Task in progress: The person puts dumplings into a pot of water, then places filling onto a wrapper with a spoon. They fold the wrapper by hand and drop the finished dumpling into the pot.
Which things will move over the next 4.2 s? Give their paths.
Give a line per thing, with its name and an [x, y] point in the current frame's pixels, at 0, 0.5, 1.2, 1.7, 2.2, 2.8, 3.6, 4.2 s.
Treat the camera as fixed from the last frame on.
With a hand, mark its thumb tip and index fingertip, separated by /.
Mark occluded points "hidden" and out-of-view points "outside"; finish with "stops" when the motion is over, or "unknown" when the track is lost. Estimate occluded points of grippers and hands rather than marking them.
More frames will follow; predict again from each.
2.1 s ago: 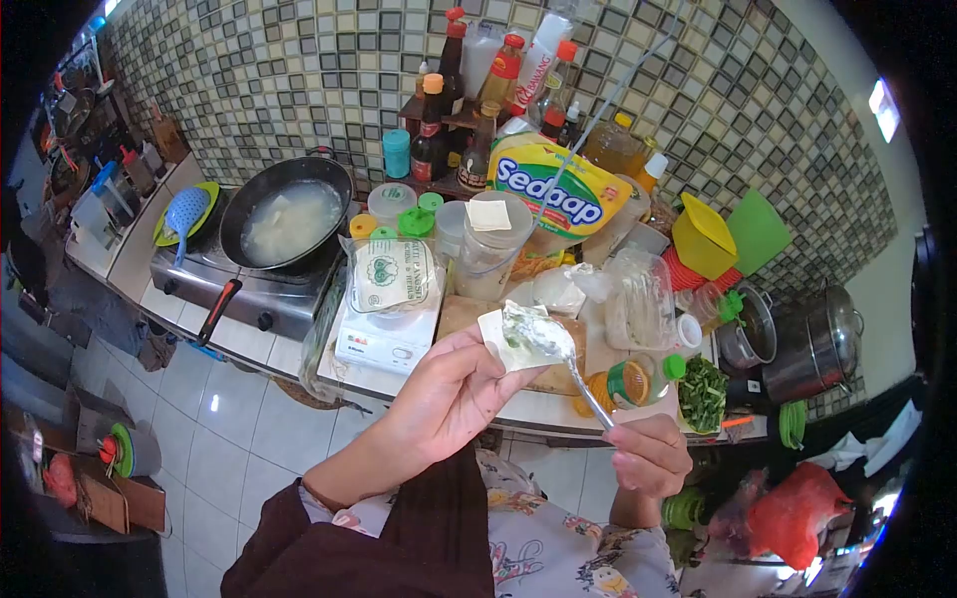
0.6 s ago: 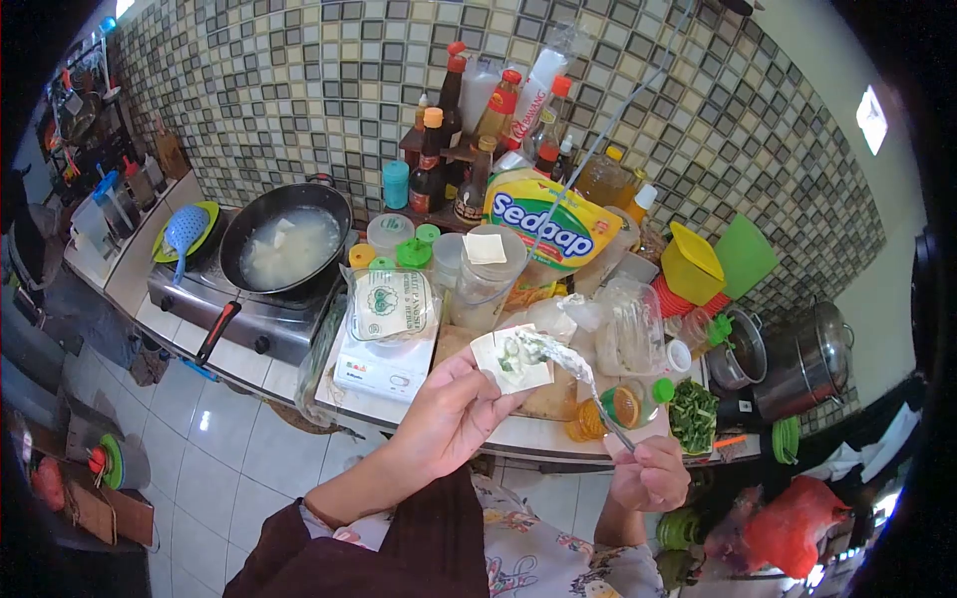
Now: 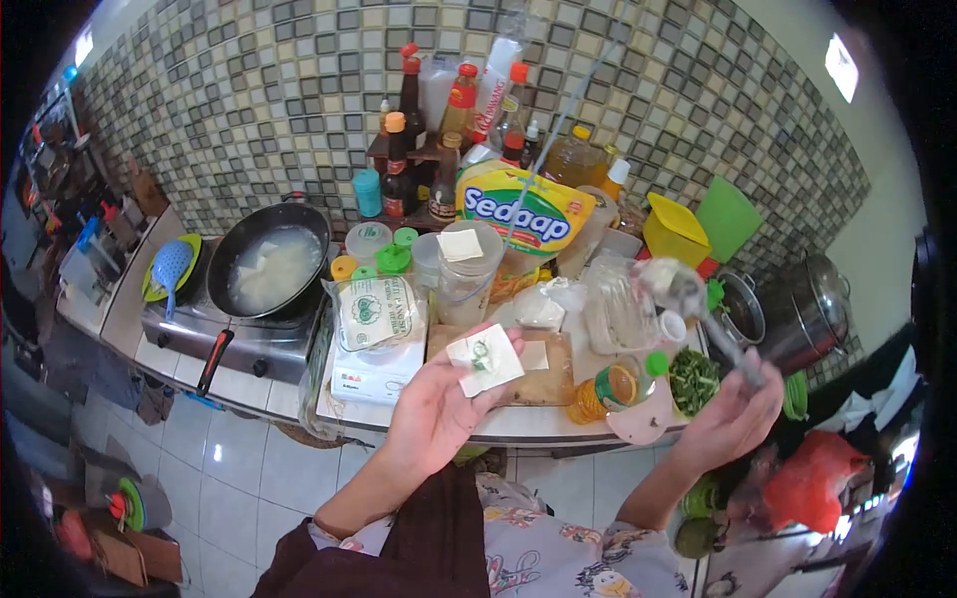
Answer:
metal spoon: [709, 324] [649, 334] hidden hidden hidden hidden hidden hidden
square dumpling wrapper: [484, 360] [464, 377] [385, 366] [273, 349] [238, 350] [227, 354] [229, 356] [220, 353]
left hand: [472, 373]/[496, 329] [435, 356]/[478, 346] [337, 347]/[378, 328] [230, 335]/[264, 317] [214, 354]/[230, 332] [208, 355]/[221, 336] [212, 353]/[214, 332] [204, 345]/[205, 326]
right hand: [770, 388]/[763, 366] [677, 336]/[681, 328] [429, 409]/[419, 392] [279, 378]/[259, 363] [230, 349]/[227, 340] [209, 353]/[216, 333] [211, 351]/[217, 342] [203, 345]/[210, 312]

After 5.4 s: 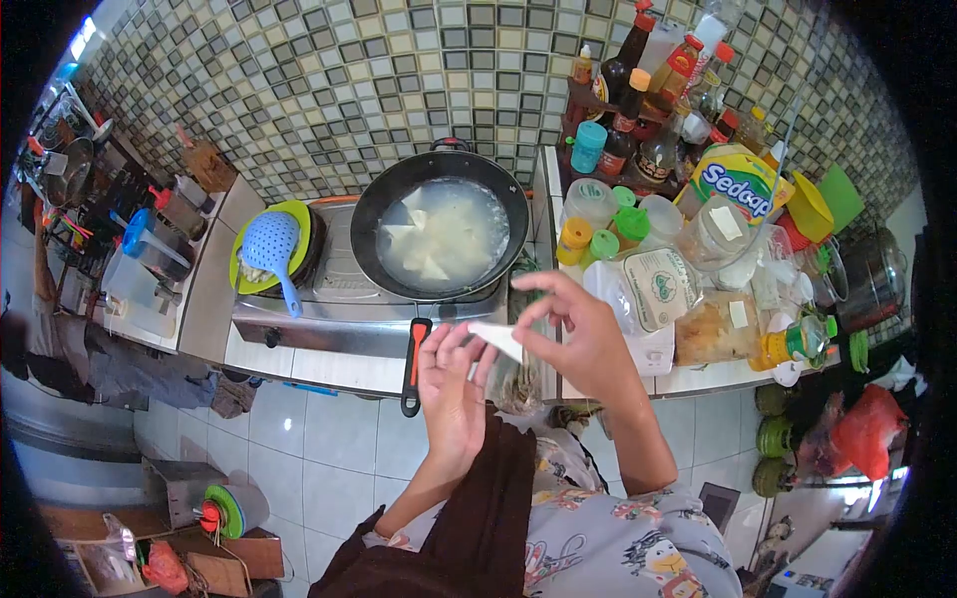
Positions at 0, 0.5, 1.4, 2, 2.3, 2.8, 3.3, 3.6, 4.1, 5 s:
metal spoon: hidden [775, 305] [775, 305] [775, 305] [775, 305] [775, 305] [775, 305] [774, 307] [775, 280] [781, 294]
square dumpling wrapper: [498, 338] [487, 215] [495, 210] [495, 210] [495, 210] [495, 210] hidden hidden hidden hidden
left hand: [462, 350]/[450, 329] [380, 362]/[374, 352] [381, 340]/[374, 331] [601, 351]/[589, 332] [695, 381]/[691, 363] [749, 395]/[748, 382] [749, 324]/[741, 315] [747, 311]/[738, 294] [741, 308]/[738, 301] [752, 310]/[748, 305]
right hand: [524, 335]/[524, 289] [494, 195]/[493, 185] [473, 154]/[480, 146] [750, 315]/[756, 315] [762, 385]/[759, 393] [786, 367]/[787, 367] [865, 323]/[862, 320] [814, 306]/[812, 319] [814, 278]/[813, 275] [823, 305]/[820, 300]

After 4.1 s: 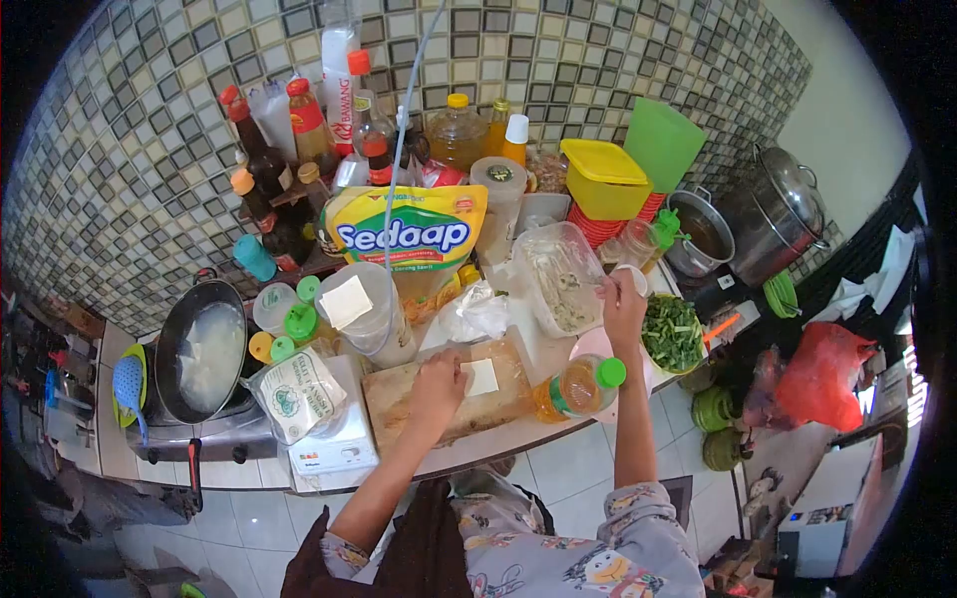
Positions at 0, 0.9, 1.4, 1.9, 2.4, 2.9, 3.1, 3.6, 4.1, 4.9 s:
metal spoon: [589, 286] [598, 302] [593, 313] [589, 302] [592, 290] [584, 289] [583, 286] [593, 278] [586, 288] [585, 277]
left hand: [461, 374]/[457, 365] [458, 380]/[454, 374] [507, 366]/[508, 356] [531, 311]/[532, 295] [536, 363]/[540, 342] [438, 443]/[446, 432] [439, 440]/[445, 429] [441, 444]/[450, 432] [441, 445]/[450, 436] [454, 442]/[464, 433]
right hand: [609, 282]/[609, 277] [629, 318]/[622, 313] [615, 314]/[610, 308] [604, 303]/[598, 295] [606, 292]/[602, 289] [593, 294]/[588, 290] [596, 292]/[587, 285] [603, 286]/[600, 288] [602, 287]/[600, 287] [612, 262]/[614, 264]

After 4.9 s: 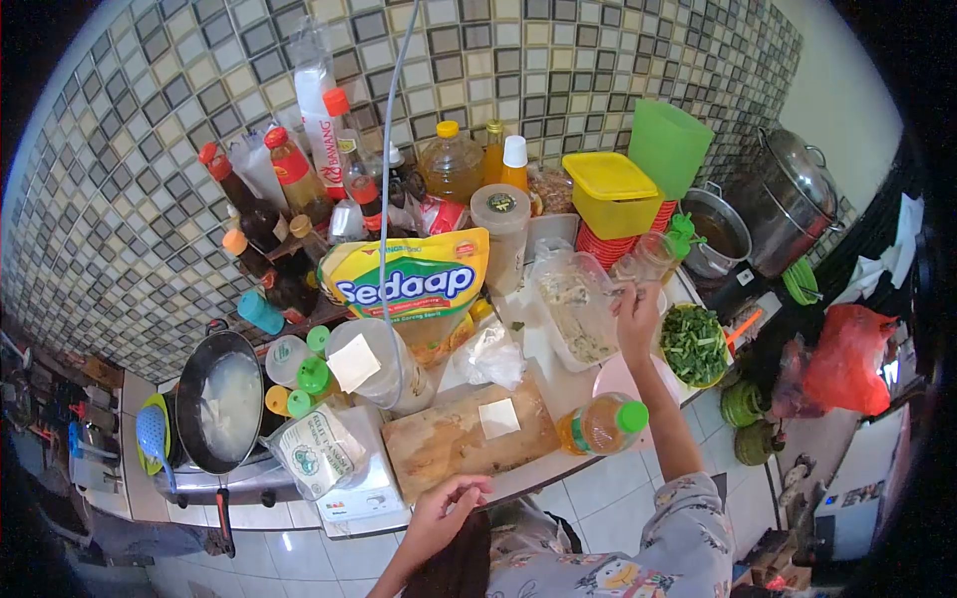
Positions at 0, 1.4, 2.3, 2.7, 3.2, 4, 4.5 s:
metal spoon: [601, 296] [601, 293] [599, 300] [597, 311] [598, 316] [598, 293] [578, 292]
right hand: [628, 287]/[630, 288] [615, 268]/[620, 273] [612, 274]/[615, 285] [607, 290]/[609, 298] [606, 294]/[607, 302] [612, 269]/[615, 275] [590, 285]/[596, 287]

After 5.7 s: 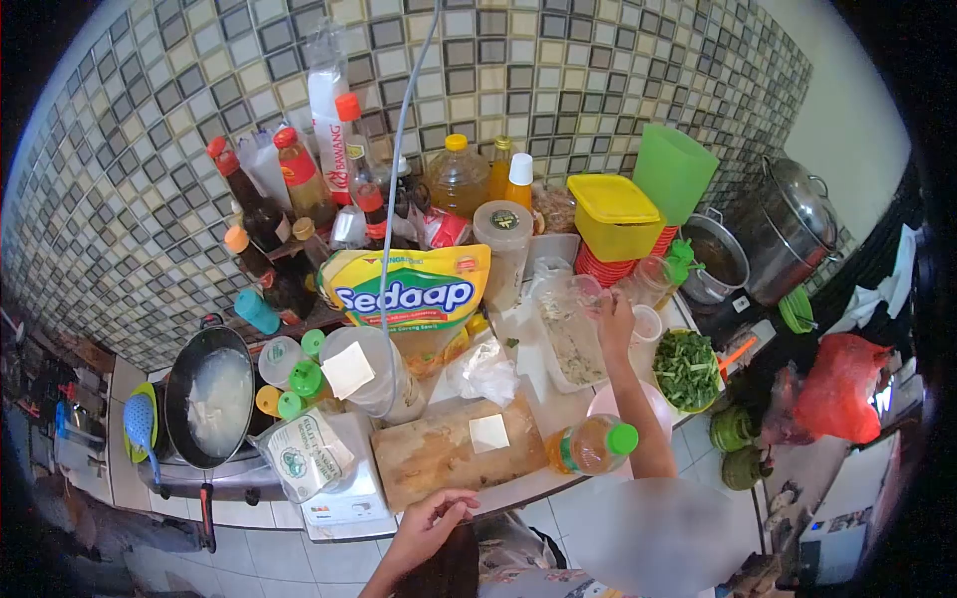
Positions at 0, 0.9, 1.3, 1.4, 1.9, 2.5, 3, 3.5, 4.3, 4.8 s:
metal spoon: [585, 309] [585, 312] [580, 309] [583, 310] [655, 322] [688, 372] [528, 481] [507, 492] [523, 505] [670, 330]
square dumpling wrapper: [487, 434] [487, 434] [487, 434] [487, 434] [487, 434] [487, 427] [429, 478] [413, 479] [411, 484] [386, 487]
left hand: [463, 507]/[472, 496] [456, 508]/[465, 497] [450, 513]/[459, 500] [447, 511]/[457, 500] [467, 446]/[455, 432] [473, 430]/[467, 430] [403, 496]/[414, 466] [387, 496]/[404, 470] [388, 505]/[401, 475] [363, 507]/[370, 480]
right hand: [609, 291]/[606, 292] [599, 298]/[597, 298] [598, 297]/[590, 300] [609, 301]/[601, 302] [698, 348]/[691, 340] [747, 440]/[737, 418] [588, 566]/[572, 550] [528, 585]/[514, 594] outside [727, 369]/[714, 353]

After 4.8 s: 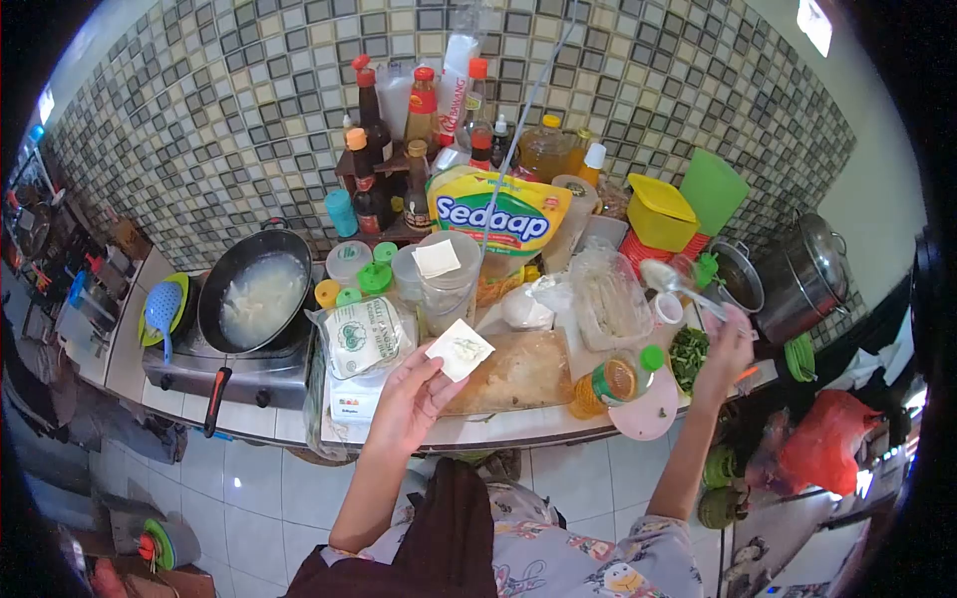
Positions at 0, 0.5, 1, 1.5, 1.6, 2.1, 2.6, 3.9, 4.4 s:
metal spoon: [694, 295] [631, 324] [631, 324] hidden hidden hidden hidden hidden hidden
square dumpling wrapper: [459, 350] [398, 366] [294, 370] [227, 361] [225, 362] [223, 363] [214, 371] [216, 378] [223, 383]
left hand: [437, 359]/[446, 341] [369, 370]/[386, 353] [270, 370]/[291, 356] [209, 357]/[227, 346] [207, 358]/[225, 348] [211, 387]/[218, 352] [211, 382]/[216, 363] [206, 376]/[220, 375] [216, 383]/[225, 381]
right hand: [736, 315]/[727, 306] [686, 344]/[701, 338] [311, 381]/[309, 362] [239, 369]/[233, 357] [235, 369]/[231, 360] [235, 366]/[237, 366] [215, 385]/[219, 385] [217, 392]/[222, 387] [223, 397]/[232, 395]

